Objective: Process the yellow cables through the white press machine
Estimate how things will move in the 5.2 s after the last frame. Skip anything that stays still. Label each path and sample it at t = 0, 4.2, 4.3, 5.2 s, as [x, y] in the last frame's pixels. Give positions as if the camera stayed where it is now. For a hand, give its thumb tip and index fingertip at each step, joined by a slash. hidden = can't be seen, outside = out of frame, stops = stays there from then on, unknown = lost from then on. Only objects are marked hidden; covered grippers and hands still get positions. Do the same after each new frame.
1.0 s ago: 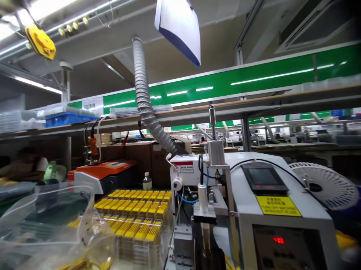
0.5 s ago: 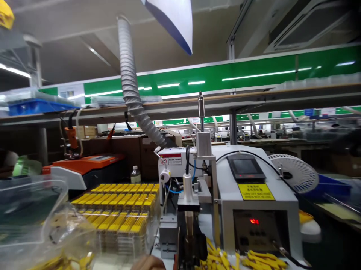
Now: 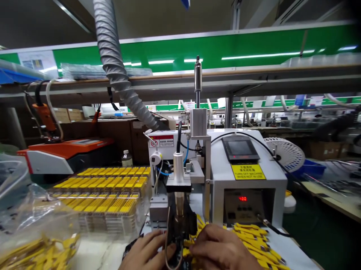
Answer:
yellow flat cable: [193, 246] [195, 253] stops
right hand: [196, 258]/[186, 255] [196, 265]/[194, 254] stops

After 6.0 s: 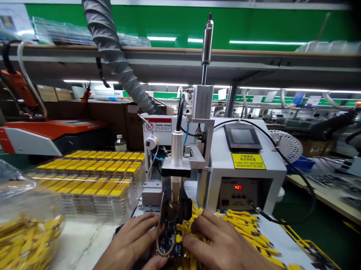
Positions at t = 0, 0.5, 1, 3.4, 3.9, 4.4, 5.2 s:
yellow flat cable: hidden hidden hidden hidden [221, 208] [182, 239] [184, 239]
left hand: [163, 262]/[167, 229] [169, 258]/[174, 222] [161, 259]/[166, 227] unknown
right hand: [190, 251]/[189, 244] [190, 250]/[188, 247] [191, 248]/[188, 246] [241, 212]/[233, 218] [233, 212]/[226, 214] [188, 243]/[178, 240] [185, 250]/[184, 241]

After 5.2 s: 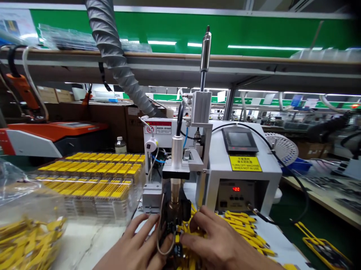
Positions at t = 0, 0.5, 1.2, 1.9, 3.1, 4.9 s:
left hand: [162, 255]/[172, 235] [160, 258]/[173, 239] [171, 265]/[178, 231] [170, 263]/[184, 242] [166, 257]/[183, 239] [171, 269]/[182, 229]

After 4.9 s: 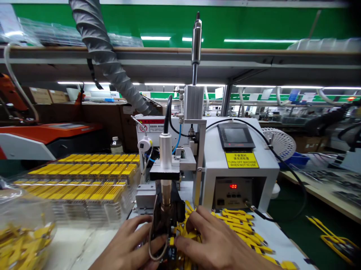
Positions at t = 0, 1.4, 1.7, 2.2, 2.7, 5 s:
black circuit board panel: [162, 249] [161, 247] [161, 248] [159, 248] [156, 251] [130, 264]
left hand: outside/[176, 231] [156, 258]/[169, 243] [156, 258]/[171, 245] [155, 262]/[162, 231] [155, 263]/[161, 237] [119, 269]/[131, 224]
right hand: [178, 250]/[178, 240] [180, 253]/[179, 241] [181, 255]/[179, 242] [183, 253]/[178, 242] [182, 252]/[180, 248] unknown

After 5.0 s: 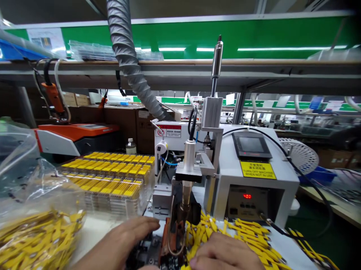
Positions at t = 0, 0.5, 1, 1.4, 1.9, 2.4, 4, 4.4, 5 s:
black circuit board panel: [152, 255] [162, 251] [172, 248] [173, 244] [175, 246] hidden hidden [175, 255] [175, 257]
yellow flat cable: hidden hidden [190, 252] [198, 245] [200, 246] hidden hidden [199, 258] [199, 259]
yellow flat cable: hidden hidden hidden hidden [226, 229] [215, 230] [195, 242] stops

